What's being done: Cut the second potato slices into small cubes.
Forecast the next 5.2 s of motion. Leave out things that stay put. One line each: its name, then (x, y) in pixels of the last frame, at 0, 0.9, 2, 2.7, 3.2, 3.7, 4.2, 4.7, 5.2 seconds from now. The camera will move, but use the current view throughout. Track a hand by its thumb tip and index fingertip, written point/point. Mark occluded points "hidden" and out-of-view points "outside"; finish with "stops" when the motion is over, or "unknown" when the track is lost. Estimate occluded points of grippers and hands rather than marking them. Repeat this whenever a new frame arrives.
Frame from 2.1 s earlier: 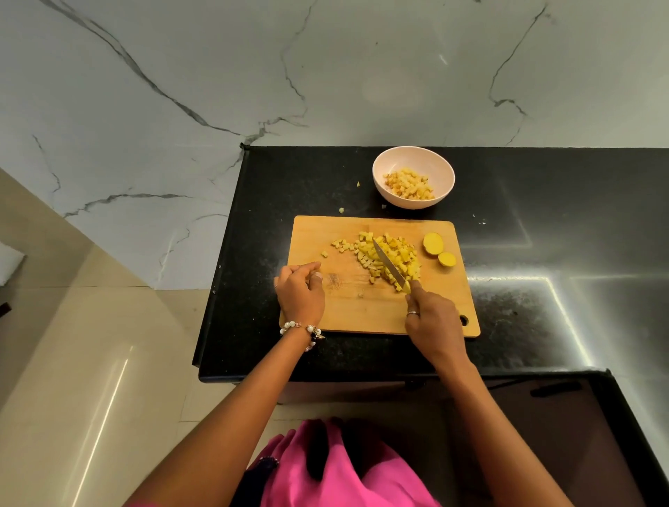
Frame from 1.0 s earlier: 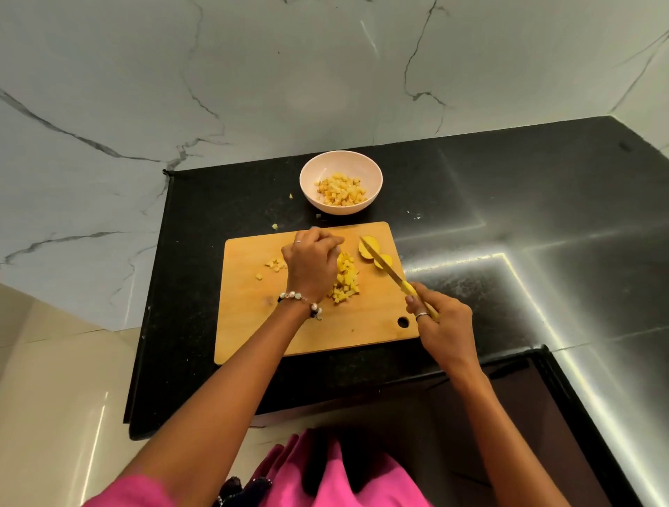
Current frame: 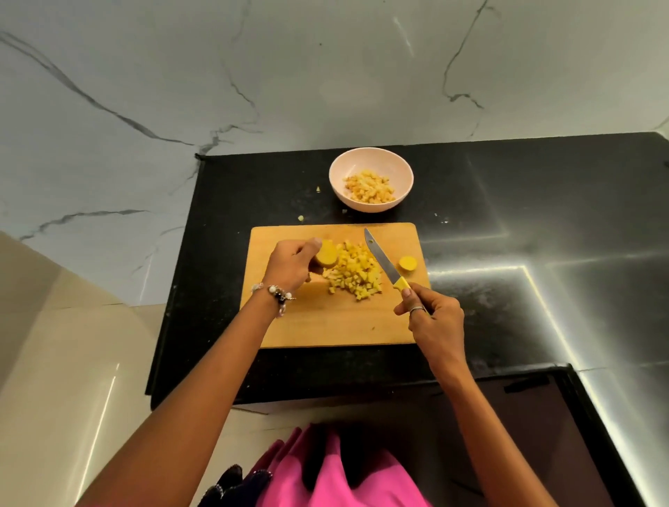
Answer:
yellow-handled knife: (393, 273) (311, 309) (307, 304) (308, 306) (297, 298) (301, 306) (294, 305) (295, 304) (296, 310)
large round potato slice: (326, 254) (293, 290) stops
left hand: (316, 238)/(322, 259) (301, 302)/(291, 269) (299, 304)/(290, 274) (298, 305)/(287, 276) (296, 302)/(289, 275) (295, 303)/(278, 265) (292, 302)/(263, 257) stops
right hand: (407, 289)/(395, 300) (324, 337)/(328, 301) (317, 355)/(321, 322) (318, 362)/(324, 326) (312, 342)/(314, 308) (309, 335)/(315, 295) (303, 338)/(308, 300) (313, 364)/(313, 330) (304, 342)/(309, 305)

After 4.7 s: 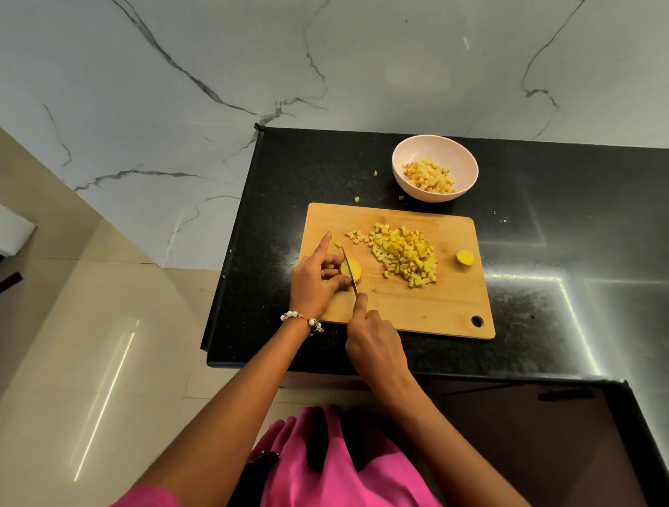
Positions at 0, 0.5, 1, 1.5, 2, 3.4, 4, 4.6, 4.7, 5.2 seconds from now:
yellow-handled knife: (353, 282) (357, 287) (354, 291) (354, 288) (346, 282) (378, 291) (364, 284) (365, 286) (363, 284) (365, 297)
left hand: (349, 279)/(327, 232) (347, 277)/(325, 234) (348, 276)/(329, 242) (346, 274)/(326, 242) (344, 274)/(325, 245) (355, 278)/(350, 241) (357, 278)/(345, 238) (354, 281)/(340, 239) stops
right hand: (367, 342)/(367, 310) (362, 319)/(370, 285) (370, 351)/(371, 313) (359, 314)/(367, 280) (363, 324)/(364, 296) (386, 322)/(390, 299) (376, 346)/(382, 301) (370, 314)/(380, 279) (370, 314)/(377, 278) (376, 374)/(382, 331)

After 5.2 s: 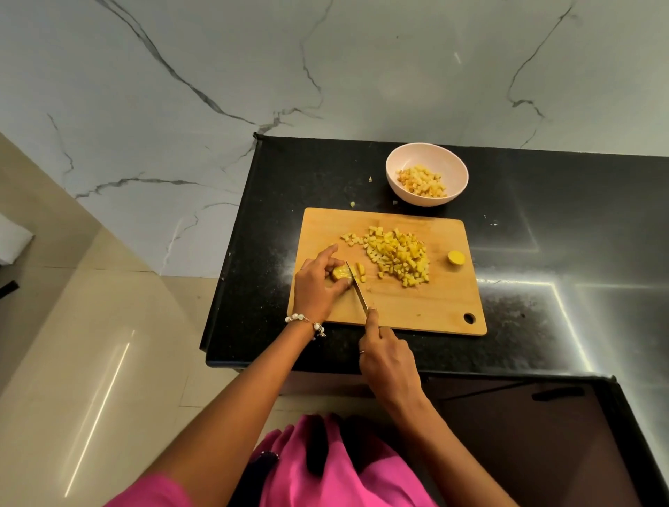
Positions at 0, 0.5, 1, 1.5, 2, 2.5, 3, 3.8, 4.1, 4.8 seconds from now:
yellow-handled knife: (361, 297) (355, 287) (357, 297) (350, 286) (350, 295) (354, 300) (362, 283) (350, 288) (349, 288) (353, 301)
left hand: (350, 280)/(336, 244) (345, 281)/(328, 240) (346, 279)/(323, 242) (342, 282)/(318, 239) (341, 279)/(312, 243) (342, 278)/(310, 240) (340, 279)/(304, 238) (340, 278)/(305, 241) (338, 276)/(306, 240) (339, 278)/(310, 240)
right hand: (372, 372)/(377, 330) (362, 327)/(368, 298) (374, 371)/(375, 326) (357, 320)/(362, 293) (366, 363)/(367, 320) (370, 373)/(372, 328) (369, 327)/(375, 297) (358, 322)/(363, 292) (353, 327)/(360, 298) (369, 365)/(373, 324)

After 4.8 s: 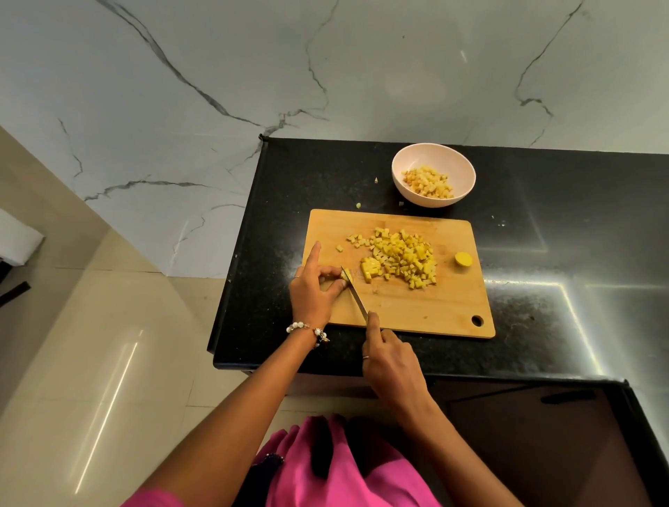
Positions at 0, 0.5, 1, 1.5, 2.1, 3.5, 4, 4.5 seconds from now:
yellow-handled knife: (360, 303) (352, 295) (362, 293) (380, 269) (426, 277) (505, 272) (431, 263) (377, 289)
small potato end piece: (463, 259) (463, 259) (463, 259) (463, 259) (463, 259) (457, 244) (351, 256) (346, 272)
left hand: (346, 280)/(316, 242) (313, 270)/(307, 246) (308, 273)/(313, 252) (313, 272)/(321, 252) (355, 266)/(387, 244) (468, 250)/(462, 250) (356, 250)/(354, 239) (355, 277)/(350, 255)
right hand: (376, 368)/(379, 327) (363, 323)/(366, 289) (372, 325)/(377, 292) (392, 291)/(394, 260) (450, 303)/(434, 275) (514, 287)/(515, 276) (447, 281)/(438, 283) (383, 309)/(389, 295)

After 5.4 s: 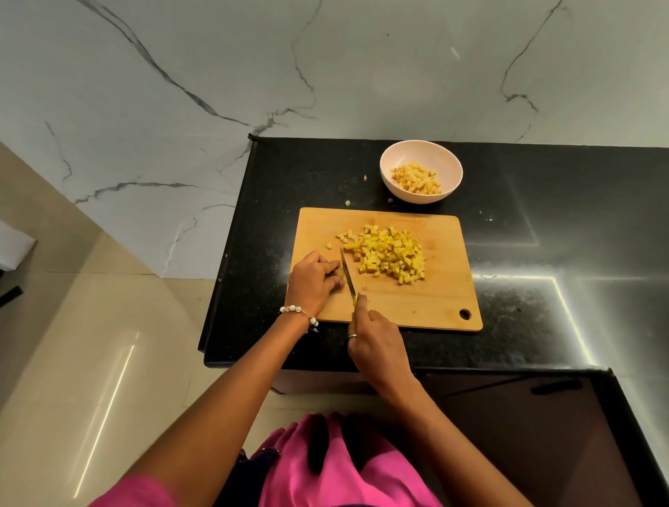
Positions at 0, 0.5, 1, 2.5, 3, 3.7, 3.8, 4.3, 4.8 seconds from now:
yellow-handled knife: (351, 285) (351, 296) (353, 291) (340, 281) (346, 289) (337, 284) (337, 283) (364, 292) (373, 294)
left hand: (343, 277)/(336, 259) (345, 279)/(336, 261) (340, 279)/(333, 259) (335, 276)/(330, 264) (333, 277)/(328, 263) (333, 277)/(328, 268) (334, 277)/(328, 269) (341, 272)/(330, 267) (353, 271)/(327, 262)
right hand: (358, 332)/(364, 301) (362, 366)/(367, 322) (359, 328)/(367, 300) (350, 313)/(351, 275) (352, 339)/(360, 313) (354, 334)/(355, 295) (352, 347)/(352, 306) (370, 311)/(376, 279) (378, 315)/(384, 287)

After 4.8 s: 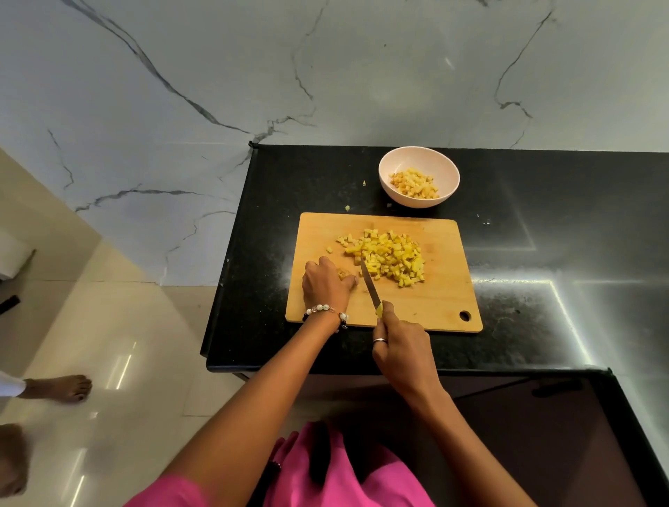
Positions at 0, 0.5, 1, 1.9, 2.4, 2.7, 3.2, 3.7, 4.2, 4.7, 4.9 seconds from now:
yellow-handled knife: (374, 296) (367, 296) (361, 291) (368, 286) (351, 286) (355, 299) (351, 287) (349, 297) (368, 286) (347, 290) (341, 285)
left hand: (353, 273)/(328, 265) (338, 284)/(341, 257) (348, 283)/(340, 262) (346, 283)/(337, 262) (342, 282)/(337, 271) (343, 280)/(338, 270) (339, 281)/(333, 267) (339, 279)/(333, 271) (339, 281)/(332, 268) (336, 279)/(330, 270) (335, 281)/(329, 272)
right hand: (379, 316)/(384, 289) (375, 321)/(378, 295) (367, 318)/(372, 287) (377, 338)/(381, 305) (357, 310)/(360, 277) (368, 335)/(367, 295) (359, 316)/(363, 289) (366, 355)/(367, 313) (376, 324)/(382, 300) (354, 321)/(358, 297) (356, 335)/(357, 301)

